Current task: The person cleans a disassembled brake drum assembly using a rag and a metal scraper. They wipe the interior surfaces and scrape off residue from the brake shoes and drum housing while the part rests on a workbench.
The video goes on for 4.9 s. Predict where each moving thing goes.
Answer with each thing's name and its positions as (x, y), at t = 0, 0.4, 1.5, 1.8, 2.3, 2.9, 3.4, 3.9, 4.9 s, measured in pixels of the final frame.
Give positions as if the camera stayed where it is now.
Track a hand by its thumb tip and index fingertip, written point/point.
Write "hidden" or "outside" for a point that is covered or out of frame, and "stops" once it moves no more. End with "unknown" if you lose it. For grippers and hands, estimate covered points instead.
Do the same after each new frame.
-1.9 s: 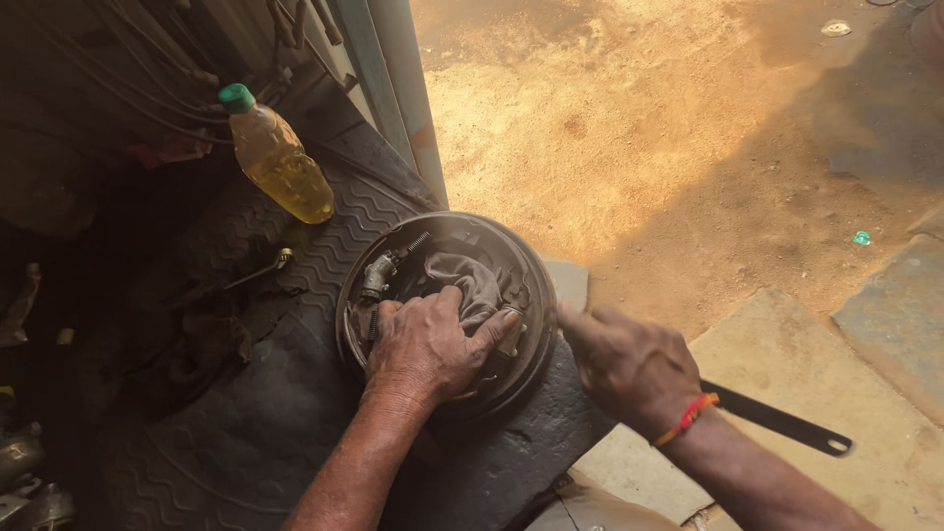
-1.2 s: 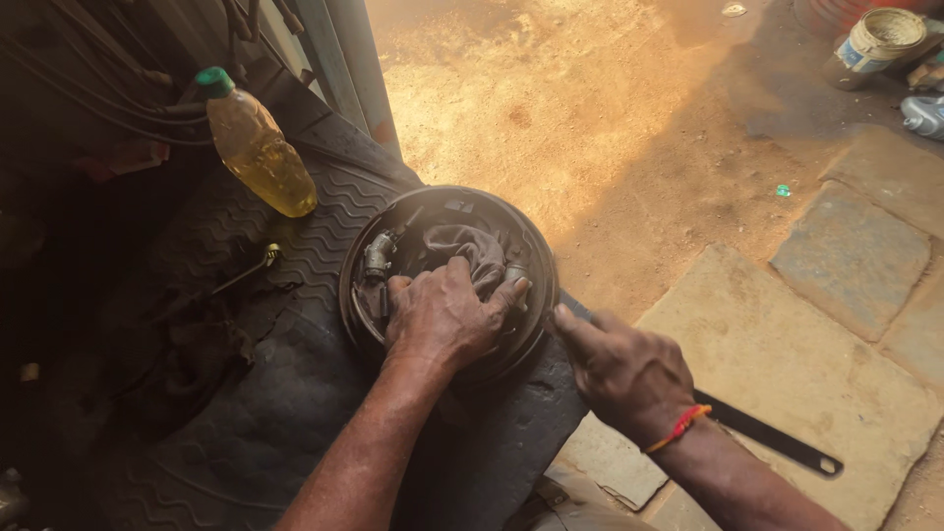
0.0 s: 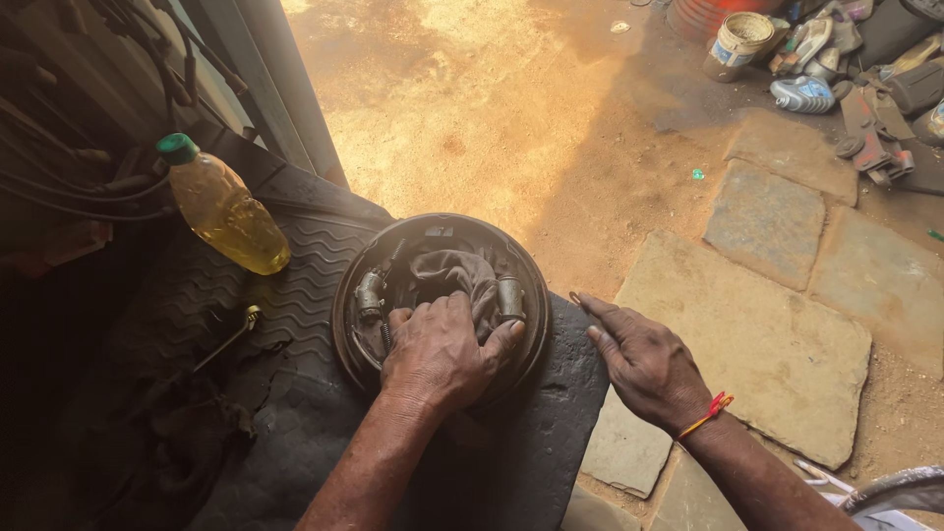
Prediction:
round metal brake drum assembly: (441, 313) (441, 306) (440, 304) (441, 304) (445, 308) (449, 306) (455, 306) (461, 311) (471, 301)
dirty grey rag: (459, 277) (458, 274) (460, 272) (462, 273) (465, 275) (467, 272) (470, 274) (474, 283) (481, 310)
long flat black metal scraper blade: (581, 301) (694, 367) (682, 395) (681, 390) (689, 411) (691, 379) (642, 238) (724, 380) (679, 281)
left hand: (518, 323)/(466, 317) (515, 313)/(464, 310) (518, 313)/(461, 303) (518, 315)/(461, 309) (524, 317)/(465, 310) (525, 318)/(466, 307) (527, 317)/(467, 311) (529, 321)/(469, 318) (460, 286)/(447, 287)
right hand: (590, 330)/(581, 298) (568, 307)/(557, 290) (556, 341)/(546, 316) (557, 336)/(547, 319) (555, 352)/(548, 329) (561, 323)/(548, 307) (521, 231)/(514, 238) (594, 375)/(572, 347) (580, 252)/(563, 239)

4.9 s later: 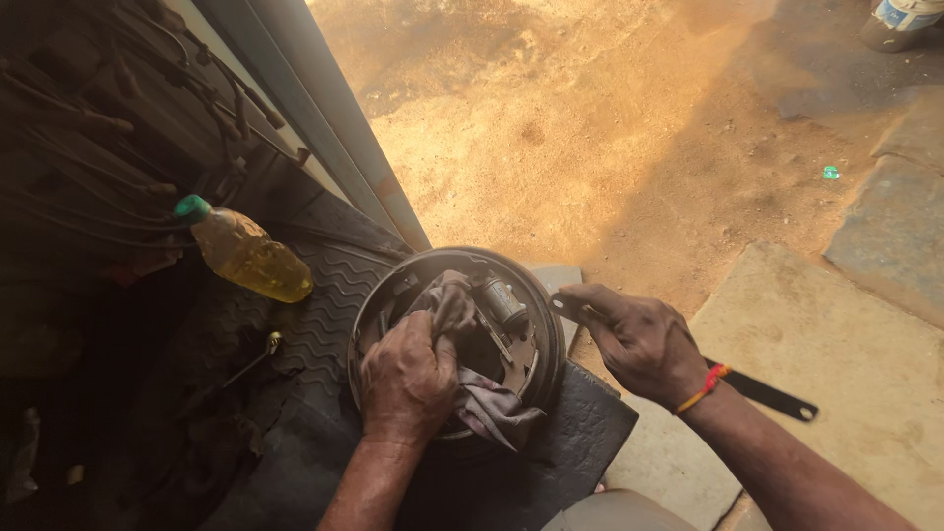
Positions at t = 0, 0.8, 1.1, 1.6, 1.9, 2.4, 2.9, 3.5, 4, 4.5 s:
dirty grey rag: (466, 361) (459, 348) stops
long flat black metal scraper blade: (686, 358) (663, 366) (674, 358) (690, 430) (676, 349) (683, 369) (685, 356) (703, 402) (713, 382) (710, 405)
right hand: (576, 310)/(559, 293) (560, 317)/(533, 301) (561, 312)/(544, 304) (568, 380)/(551, 353) (550, 295)/(542, 282) (561, 319)/(553, 306) (560, 307)/(548, 297) (555, 346)/(546, 331) (566, 329)/(551, 322) (557, 356)/(550, 341)

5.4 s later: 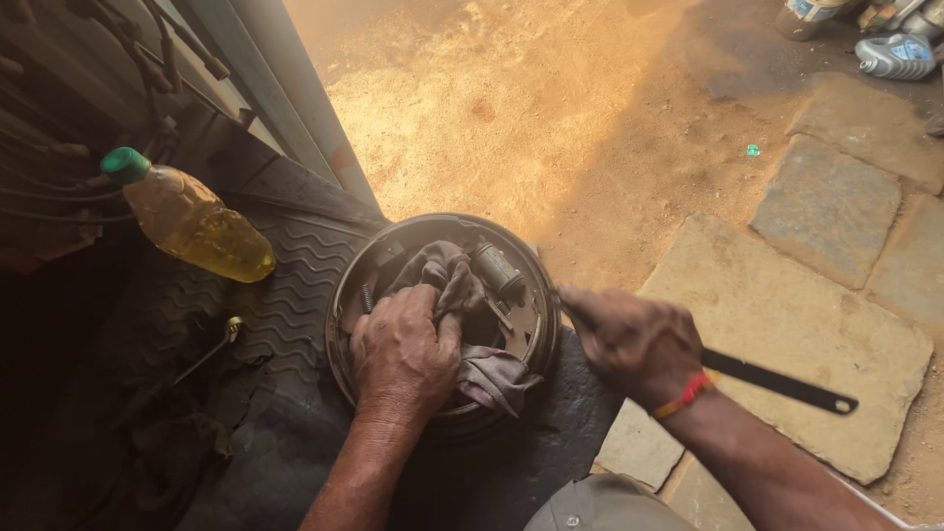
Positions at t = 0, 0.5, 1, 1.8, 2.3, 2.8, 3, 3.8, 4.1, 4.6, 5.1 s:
round metal brake drum assembly: (443, 326) (447, 326) (452, 325) (454, 340) (453, 344) (471, 336) (471, 328) (449, 322) (440, 328) (438, 334) (445, 382)
dirty grey rag: (465, 324) (469, 329) (472, 329) (479, 335) (671, 306) (371, 228) (371, 228) (550, 274) (584, 336) (536, 276) (574, 422)
long flat black metal scraper blade: (706, 358) (703, 343) (721, 382) (677, 381) (707, 369) (381, 208) (375, 206) (582, 268) (724, 344) (563, 288) (627, 431)
left hand: (455, 316)/(440, 316) (458, 319)/(440, 313) (459, 319)/(443, 311) (478, 311)/(471, 325) (535, 351)/(501, 305) (450, 333)/(399, 302) (447, 330)/(398, 298) (451, 321)/(407, 291) (451, 325)/(412, 291) (451, 327)/(414, 294) (522, 444)/(465, 348)
right hand: (569, 305)/(557, 294) (567, 297)/(557, 284) (583, 340)/(564, 315) (640, 384)/(646, 335) (673, 291)/(647, 274) (378, 227)/(375, 232) (375, 238)/(363, 244) (562, 272)/(541, 265) (615, 360)/(621, 367) (561, 286)/(552, 286) (576, 450)/(563, 432)

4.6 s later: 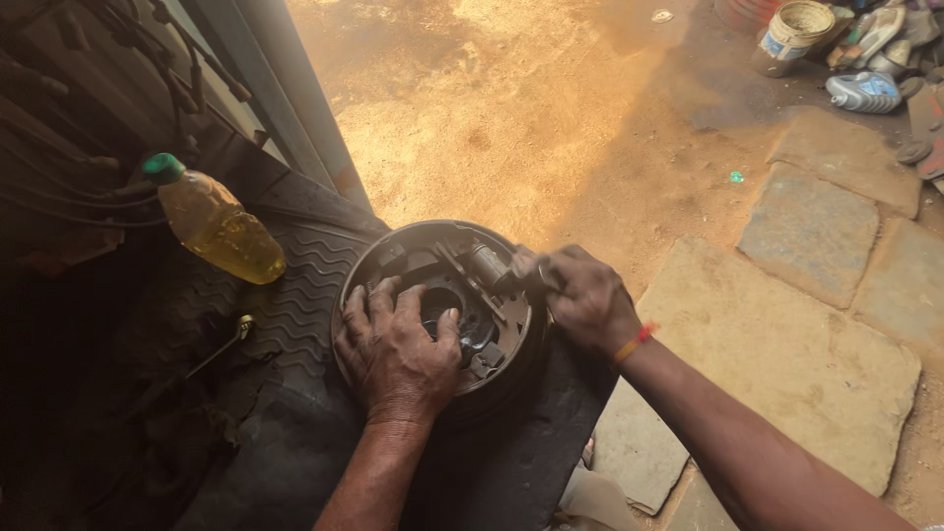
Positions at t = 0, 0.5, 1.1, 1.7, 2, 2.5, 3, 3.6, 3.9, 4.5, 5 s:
round metal brake drum assembly: (441, 319) (453, 335) (453, 335) (446, 323) stops
dirty grey rag: (529, 271) (566, 383) (362, 275) (458, 255) (462, 258) (460, 251) stops
long flat black metal scraper blade: (555, 282) (615, 388) (651, 403) (682, 273) (666, 233) (580, 308) (657, 378) (647, 412) (650, 392) (648, 339) (658, 346)
left hand: (453, 314)/(418, 287) (521, 396)/(468, 317) (353, 273)/(364, 262) (457, 247)/(457, 236) (451, 240)/(457, 230) (455, 243)/(455, 232) (453, 252)/(458, 230) (446, 249)/(451, 229) (447, 248)/(452, 230) (456, 247)/(451, 231) (461, 238)/(457, 230)
right hand: (552, 280)/(544, 280) (569, 408)/(557, 392) (755, 260)/(658, 281) (677, 259)/(668, 245) (647, 222)/(638, 212) (581, 314)/(566, 275) (589, 337)/(567, 300) (578, 369)/(554, 324) (581, 350)/(563, 311) (569, 293)/(560, 264) (581, 301)/(562, 275)

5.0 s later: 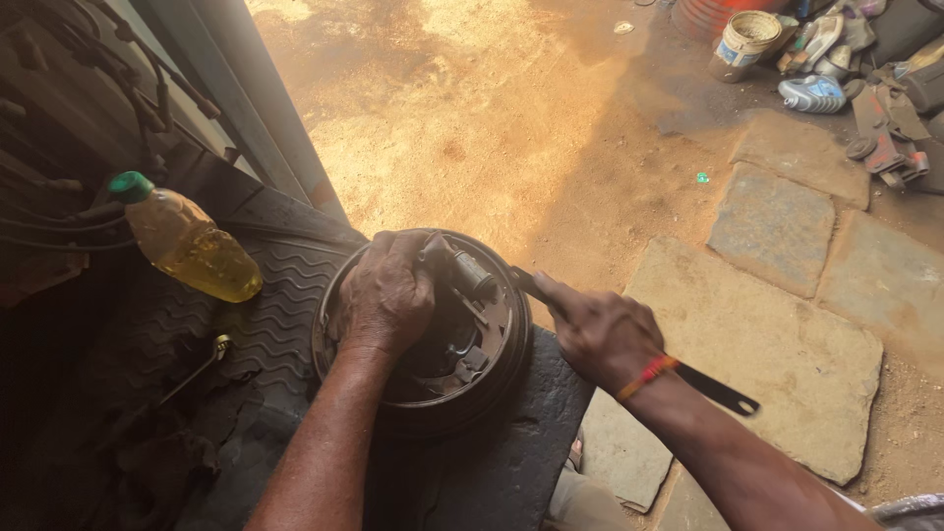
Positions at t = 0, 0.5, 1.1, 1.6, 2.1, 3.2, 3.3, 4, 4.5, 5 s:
round metal brake drum assembly: (422, 332) (422, 323) (427, 331) (426, 325) (428, 322) (423, 333) (420, 332) (416, 358) (410, 352) (432, 324)
dirty grey rag: (434, 254) (434, 247) (432, 253) (431, 248) (436, 247) (417, 255) (408, 251) (398, 297) (426, 229) (430, 203)
long flat black metal scraper blade: (634, 341) (640, 341) (610, 283) (636, 301) (621, 295) (653, 426) (654, 420) (631, 374) (623, 338) (639, 304)
left hand: (434, 244)/(431, 236) (430, 248)/(432, 237) (427, 245)/(429, 235) (433, 241)/(430, 233) (427, 248)/(428, 229) (438, 266)/(414, 232) (414, 252)/(398, 244) (396, 311)/(378, 282) (429, 236)/(416, 254) (433, 206)/(420, 221)
right hand: (557, 301)/(537, 275) (563, 312)/(545, 280) (531, 257)/(500, 238) (549, 282)/(524, 255) (545, 284)/(513, 254) (566, 381)/(546, 336) (562, 374)/(542, 333) (545, 333)/(526, 299) (533, 309)/(510, 281) (554, 274)/(537, 255)

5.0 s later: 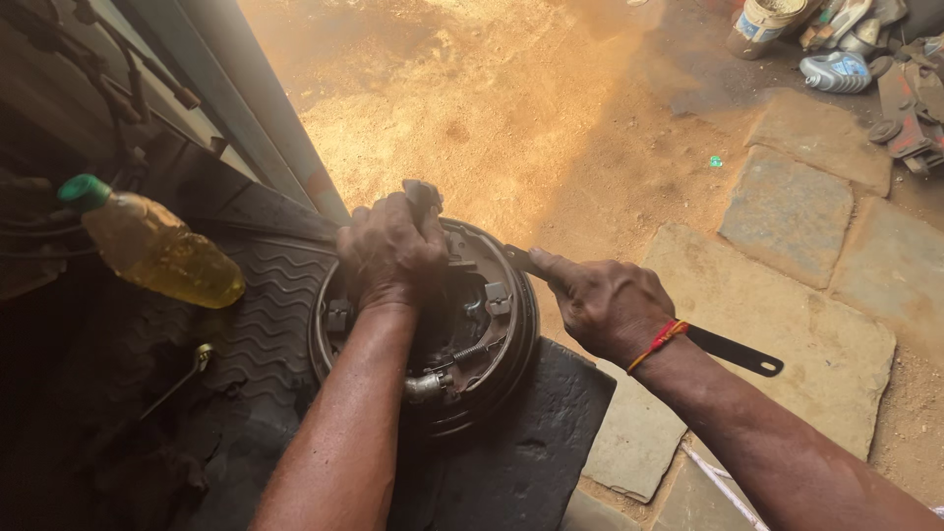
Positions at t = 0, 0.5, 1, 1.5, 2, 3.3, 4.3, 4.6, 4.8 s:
long flat black metal scraper blade: (643, 314) (636, 289) (630, 285) (665, 336) (683, 365) (668, 358) (615, 310) (592, 244) (622, 288)
right hand: (554, 279)/(536, 257) (552, 257)/(523, 242) (550, 268)/(525, 242) (572, 310)/(549, 272) (593, 331)/(571, 295) (581, 328)/(550, 293) (555, 284)/(551, 277) (520, 232)/(516, 236) (549, 268)/(544, 276)

